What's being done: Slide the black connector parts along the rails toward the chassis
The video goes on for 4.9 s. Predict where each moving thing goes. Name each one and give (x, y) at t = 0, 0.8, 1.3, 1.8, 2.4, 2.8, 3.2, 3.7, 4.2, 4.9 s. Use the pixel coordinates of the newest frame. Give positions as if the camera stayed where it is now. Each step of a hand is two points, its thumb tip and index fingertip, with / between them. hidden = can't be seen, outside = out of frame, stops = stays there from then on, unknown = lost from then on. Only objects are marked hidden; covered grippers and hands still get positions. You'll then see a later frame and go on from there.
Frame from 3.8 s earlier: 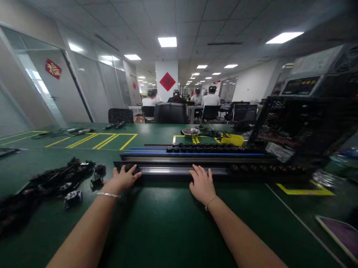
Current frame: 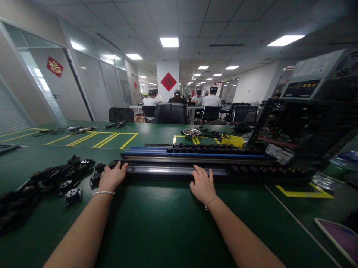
black connector part: (114, 165) (100, 166) stops
black connector part: (235, 170) (235, 170) (235, 170) (232, 170) (229, 169) (228, 169) (226, 169) (222, 169) (217, 170) (214, 169)
left hand: (126, 162)/(117, 162) (115, 163)/(111, 163) (169, 176)/(168, 168) (170, 178)/(169, 169) (173, 180)/(170, 169) stops
right hand: (194, 181)/(190, 176) (194, 181)/(191, 176) (212, 174)/(209, 166) (224, 172)/(225, 165) (223, 172)/(222, 164) (223, 172)/(226, 163) (223, 172)/(226, 164) (220, 171)/(222, 163) (218, 173)/(219, 163) (215, 173)/(215, 164)

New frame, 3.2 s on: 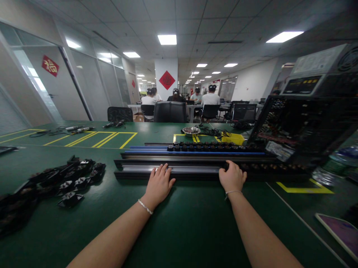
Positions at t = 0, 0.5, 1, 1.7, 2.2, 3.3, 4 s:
black connector part: (228, 167) (224, 167) (219, 168) (216, 167) (214, 167) (205, 168) (199, 168)
right hand: (225, 170)/(227, 162) (222, 169)/(223, 161) (220, 171)/(220, 161) (217, 171)/(216, 162) (216, 171)/(215, 162) (211, 170)/(207, 169) (206, 171)/(202, 170)

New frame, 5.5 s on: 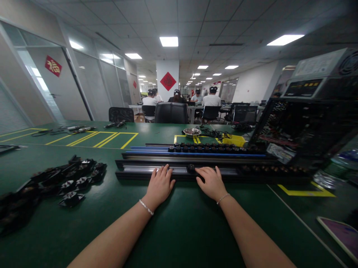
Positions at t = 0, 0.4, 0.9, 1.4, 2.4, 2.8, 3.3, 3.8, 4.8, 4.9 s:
black connector part: (191, 168) (188, 168) (186, 168) (184, 169) (177, 168) (176, 168) (172, 168) (168, 168) (158, 167) (158, 167)
left hand: (174, 180)/(173, 170) (174, 180)/(173, 169) (171, 181)/(176, 166) (172, 182)/(181, 168) (174, 181)/(183, 169) (174, 181)/(181, 170) (173, 181)/(178, 168) (171, 180)/(174, 168) (172, 177)/(163, 165) (171, 177)/(163, 165)
right hand: (198, 177)/(194, 170) (195, 179)/(192, 170) (193, 180)/(190, 170) (189, 182)/(187, 169) stops

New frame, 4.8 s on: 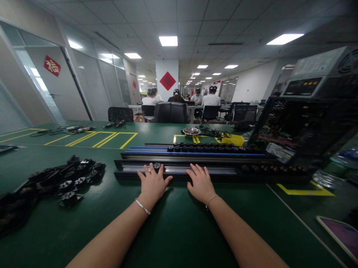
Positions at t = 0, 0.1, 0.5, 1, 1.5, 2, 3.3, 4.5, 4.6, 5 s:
black connector part: (157, 167) (157, 167) (157, 167) (155, 166) (148, 166) (148, 166) (144, 166) (139, 165) (139, 165) (135, 165)
left hand: (171, 177)/(162, 165) (170, 177)/(162, 165) (169, 175)/(163, 164) (166, 172)/(161, 166) (159, 169)/(155, 167) (157, 169)/(155, 166) (156, 170)/(149, 162) (145, 167)/(145, 166) (145, 167)/(145, 166) (141, 167)/(142, 165)

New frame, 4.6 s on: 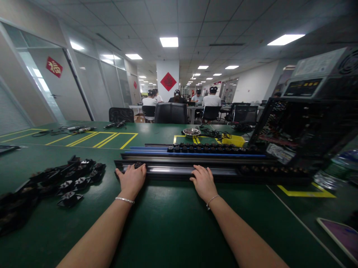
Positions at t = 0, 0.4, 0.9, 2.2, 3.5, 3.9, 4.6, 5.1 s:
black connector part: (139, 165) (135, 165) (131, 165) (120, 165) (99, 170) (97, 174) stops
left hand: (144, 168)/(145, 167) (141, 167)/(142, 165) (137, 166)/(138, 166) (126, 164)/(126, 168) (106, 169)/(101, 172) (133, 161)/(133, 156) (160, 174)/(162, 166) (160, 176)/(163, 169)
right hand: (193, 176)/(191, 175) (193, 176)/(191, 175) (193, 176)/(191, 175) (192, 176)/(191, 175) (193, 177)/(191, 175) (192, 177)/(192, 175) (230, 171)/(237, 164) (237, 171)/(244, 165)

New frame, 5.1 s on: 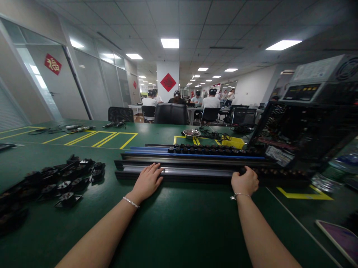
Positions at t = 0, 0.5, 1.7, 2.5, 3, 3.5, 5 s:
black connector part: (243, 171) (241, 171) (238, 171) (234, 171) (231, 171) (229, 170) (217, 171)
right hand: (238, 173)/(245, 167) (237, 173)/(242, 167) (234, 173)/(239, 167) (230, 173)/(235, 166) (227, 172)/(232, 166) (225, 172)/(229, 166) (214, 171)/(217, 165)

